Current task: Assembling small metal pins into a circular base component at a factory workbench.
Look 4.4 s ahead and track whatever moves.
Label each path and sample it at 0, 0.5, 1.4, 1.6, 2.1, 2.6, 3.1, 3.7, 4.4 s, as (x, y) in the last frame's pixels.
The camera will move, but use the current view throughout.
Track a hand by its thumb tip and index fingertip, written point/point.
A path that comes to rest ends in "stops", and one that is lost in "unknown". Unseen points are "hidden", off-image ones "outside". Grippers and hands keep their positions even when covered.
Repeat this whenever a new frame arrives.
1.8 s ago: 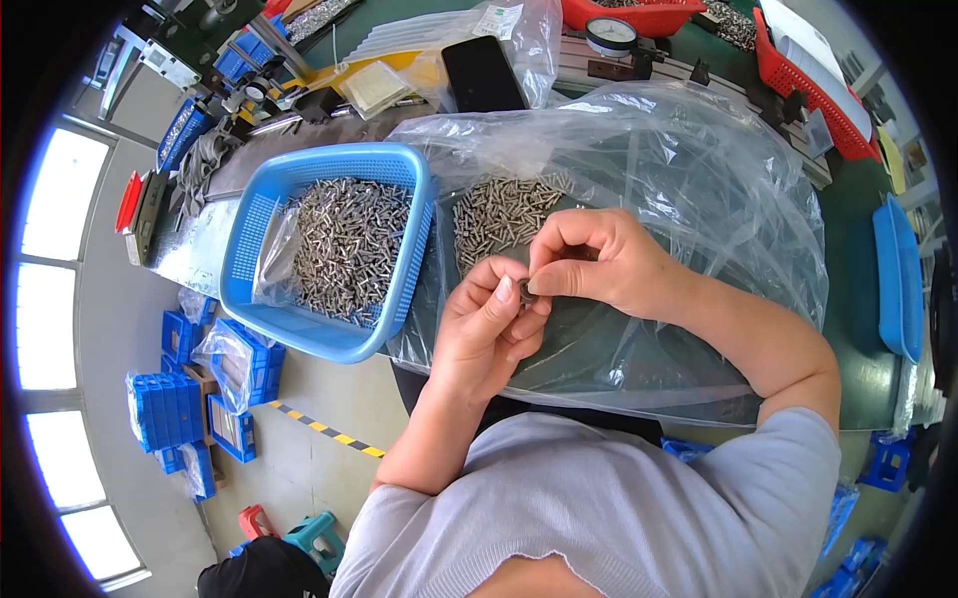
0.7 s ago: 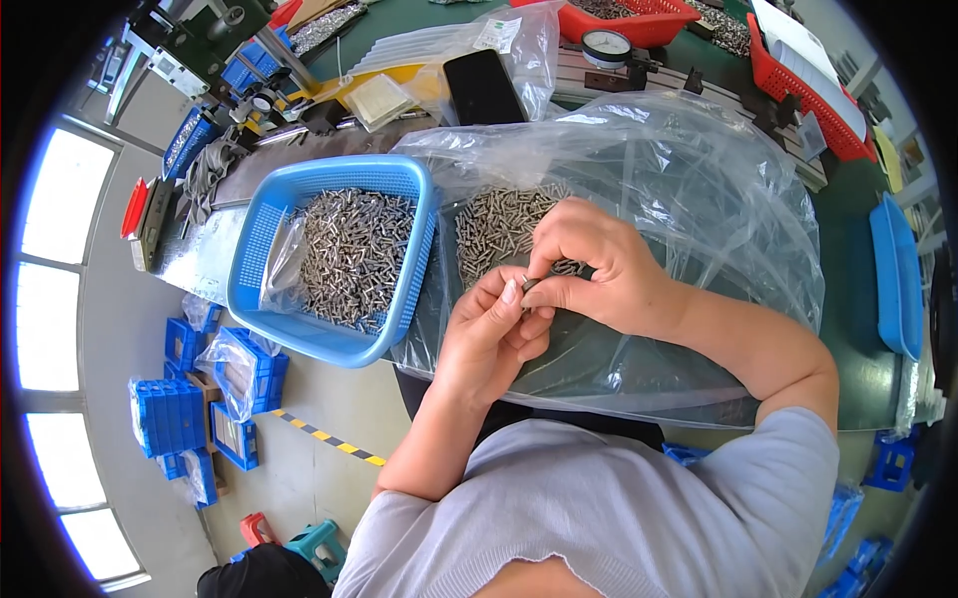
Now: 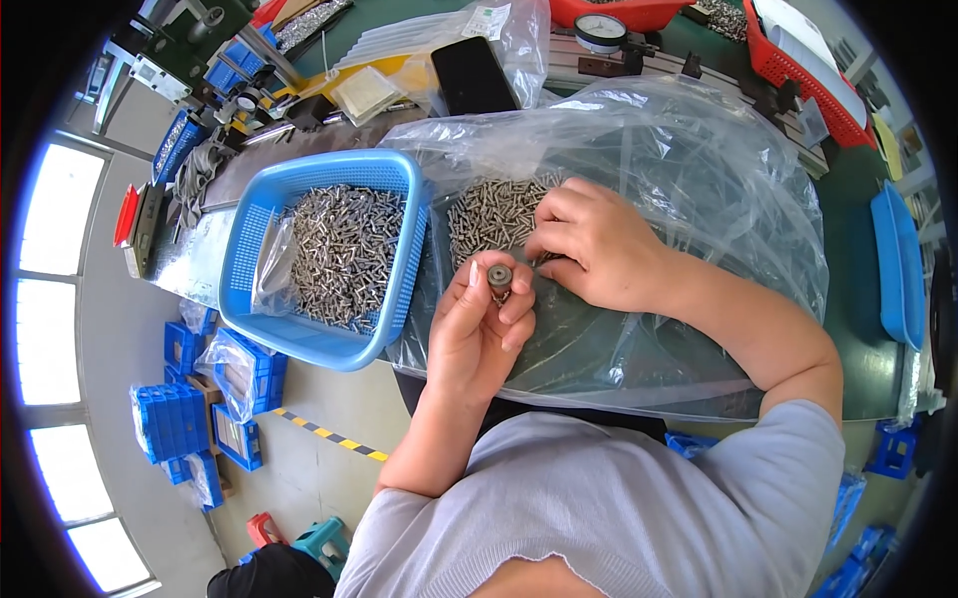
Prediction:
round metal base: (500, 277) (503, 278) (523, 286) (520, 285) (514, 281) (519, 286) (517, 286) (518, 287) (512, 276)
left hand: (471, 268)/(503, 257) (475, 270)/(506, 260) (498, 274)/(524, 264) unknown

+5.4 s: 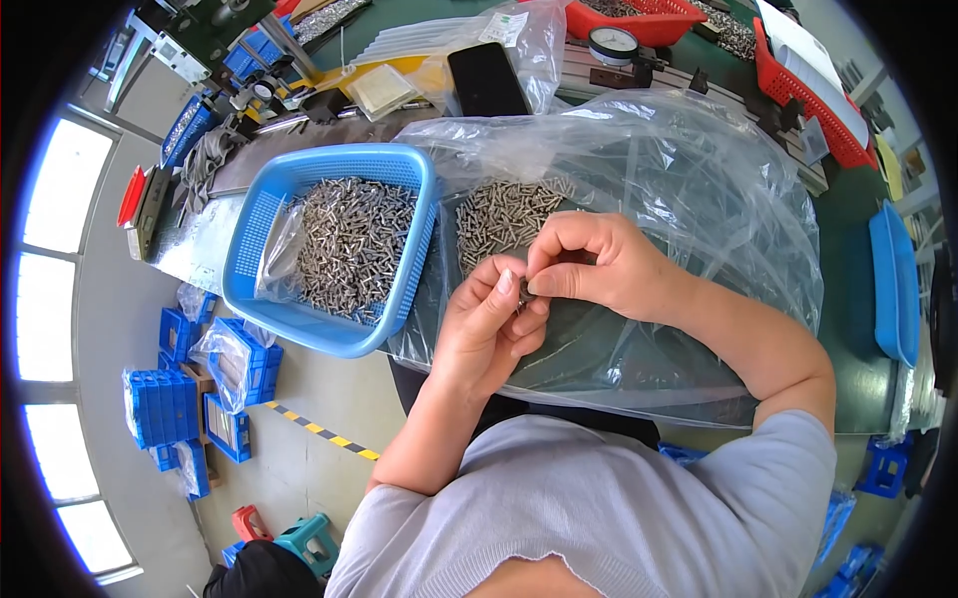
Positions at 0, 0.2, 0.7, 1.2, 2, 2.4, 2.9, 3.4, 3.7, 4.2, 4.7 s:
round metal base: (524, 292) (530, 296) (531, 294) (530, 281) (522, 283) (521, 272) (529, 278) (531, 288) (533, 292) (519, 270) (520, 273)
small metal pin: hidden hidden hidden hidden hidden (542, 245) (529, 272) (529, 284) hidden hidden hidden
left hand: (504, 271)/(521, 271) (511, 277)/(527, 280) (512, 278)/(525, 289) (506, 272)/(533, 269) (505, 274)/(538, 253) (511, 273)/(532, 242) (515, 275)/(533, 265) (515, 279)/(534, 274) (516, 280)/(537, 279) (499, 264)/(532, 250) (499, 266)/(533, 250)
right hand: (538, 289)/(540, 276) (539, 297)/(548, 282) (533, 311)/(538, 289) (536, 287)/(552, 265) (566, 271)/(564, 255) (558, 241)/(555, 236) (544, 274)/(543, 267) (544, 282)/(544, 273) (543, 300)/(542, 278) (580, 253)/(577, 239) (571, 255)/(575, 252)

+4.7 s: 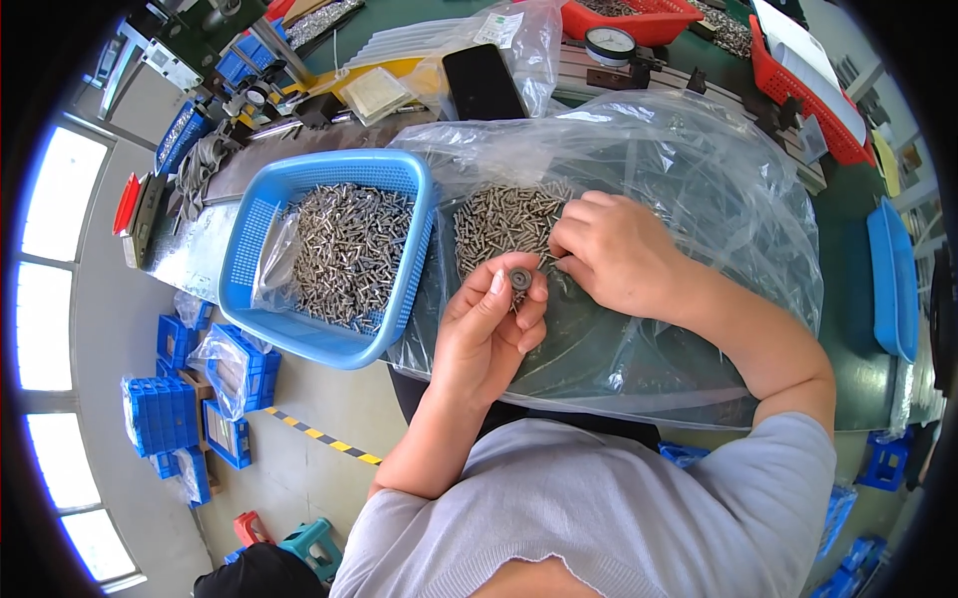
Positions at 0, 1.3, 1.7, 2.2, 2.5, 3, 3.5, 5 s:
round metal base: (519, 280) (524, 287) (532, 300) (515, 281) (514, 280) (521, 285) (527, 288) (483, 275)
small metal pin: (551, 260) (529, 281) (535, 260) (540, 236) hidden hidden hidden hidden
small metal pin: hidden hidden hidden hidden (549, 254) (537, 273) (530, 285) hidden
left hand: (497, 273)/(532, 256) (505, 279)/(522, 268) (512, 290)/(532, 290) (488, 269)/(518, 269) (487, 269)/(518, 269) (501, 275)/(522, 272) (504, 277)/(521, 273) (458, 265)/(489, 258)
right hand: (570, 259)/(573, 256) (542, 282)/(550, 278) (540, 303)/(546, 283) (550, 255)/(553, 245) (569, 254)/(564, 247) (548, 265)/(558, 263) (547, 282)/(555, 275) (508, 257)/(511, 244)

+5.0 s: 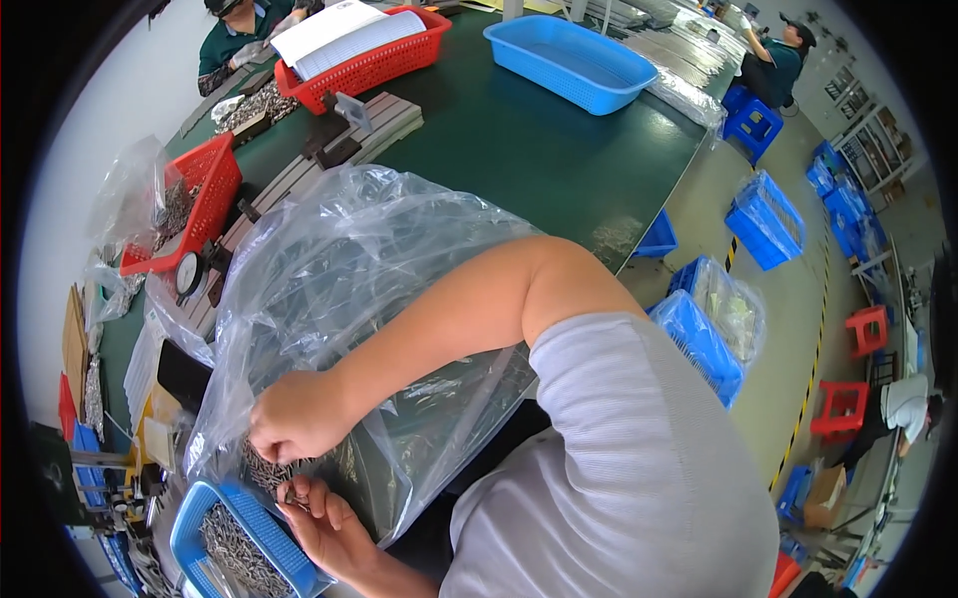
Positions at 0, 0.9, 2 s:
left hand: (279, 507)/(285, 485) (266, 507)/(281, 499) (265, 513)/(273, 506)
right hand: (295, 469)/(288, 460) (282, 475)/(275, 455) (271, 505)/(268, 500)

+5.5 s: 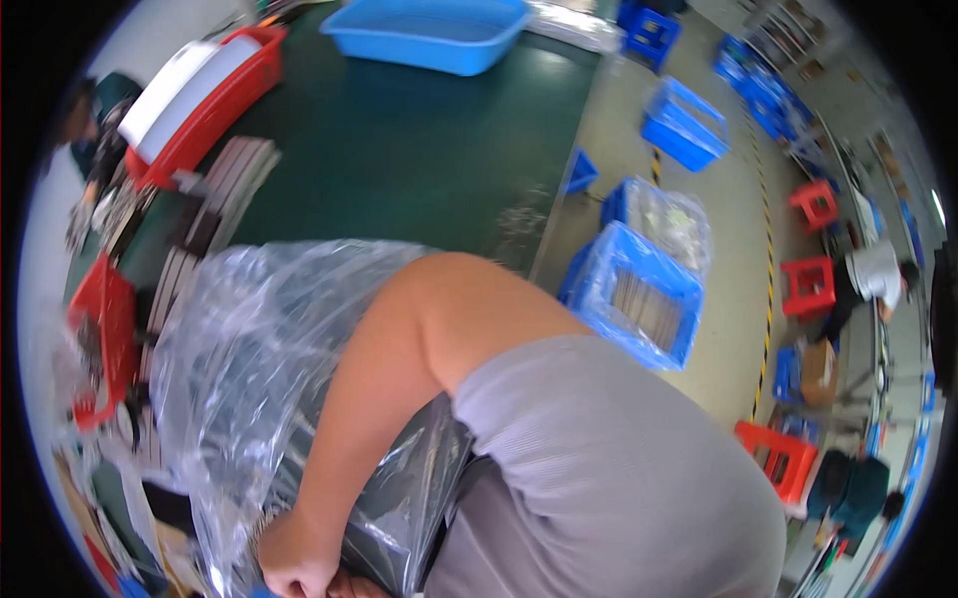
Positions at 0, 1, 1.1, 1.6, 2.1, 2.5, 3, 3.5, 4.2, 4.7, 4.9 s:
small metal pin: hidden (319, 563) (319, 562) (321, 562) (324, 562) (287, 540) hidden hidden hidden hidden hidden
small metal pin: hidden hidden hidden hidden hidden hidden (309, 522) (321, 563) (319, 561) (308, 534) hidden
left hand: outside/(314, 588) (320, 580)/(316, 561) (319, 580)/(316, 560) (319, 582)/(317, 565) (318, 581)/(319, 561) (309, 584)/(309, 566) (310, 584)/(308, 567) (312, 584)/(316, 565) (313, 581)/(316, 561) (309, 586)/(304, 570) (310, 587)/(305, 571)
right hand: outside/(313, 592) (320, 559)/(313, 553) (321, 559)/(315, 554) (332, 562)/(316, 558) (331, 559)/(316, 557) (296, 536)/(288, 533) (310, 509)/(299, 512) (317, 560)/(313, 553) (328, 557)/(308, 556) (307, 519)/(295, 527) (315, 519)/(305, 526)

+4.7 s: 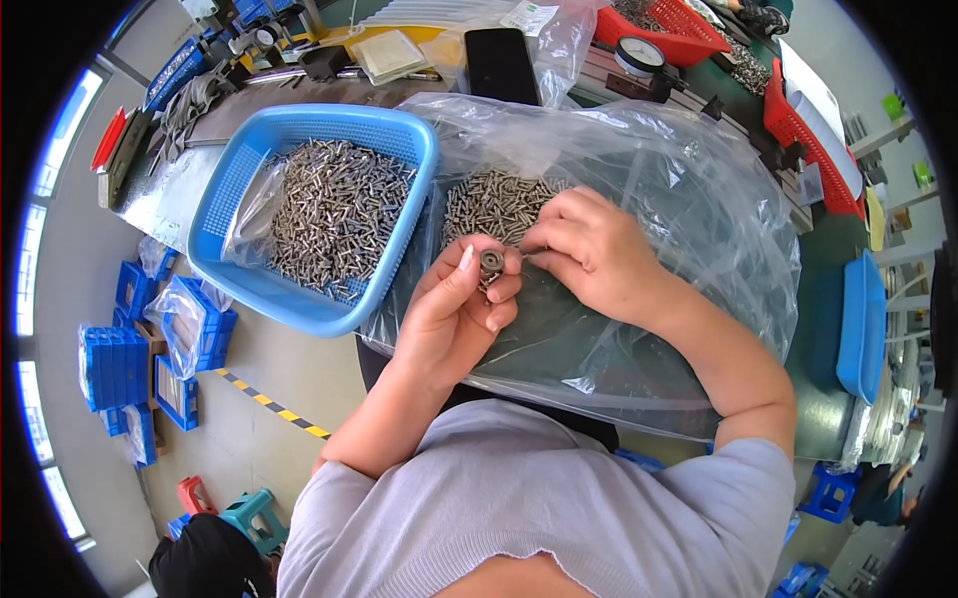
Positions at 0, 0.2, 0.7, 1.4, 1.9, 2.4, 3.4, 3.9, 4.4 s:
round metal base: (491, 262) (494, 265) (514, 279) (518, 287) (513, 281) (517, 284) (501, 262) (503, 270) (510, 276)
left hand: (467, 253)/(494, 249) (467, 254)/(495, 250) (495, 260)/(513, 265) (497, 270)/(515, 276) (496, 260)/(517, 265) (499, 265)/(513, 272) (478, 257)/(507, 246) (482, 260)/(503, 257) (488, 265)/(507, 262)
right hand: (546, 255)/(539, 240) (540, 263)/(535, 251) (533, 273)/(537, 266) (527, 297)/(533, 273) (531, 284)/(538, 270) (527, 281)/(533, 268) (586, 265)/(584, 250) (578, 255)/(579, 244) (563, 268)/(568, 256)

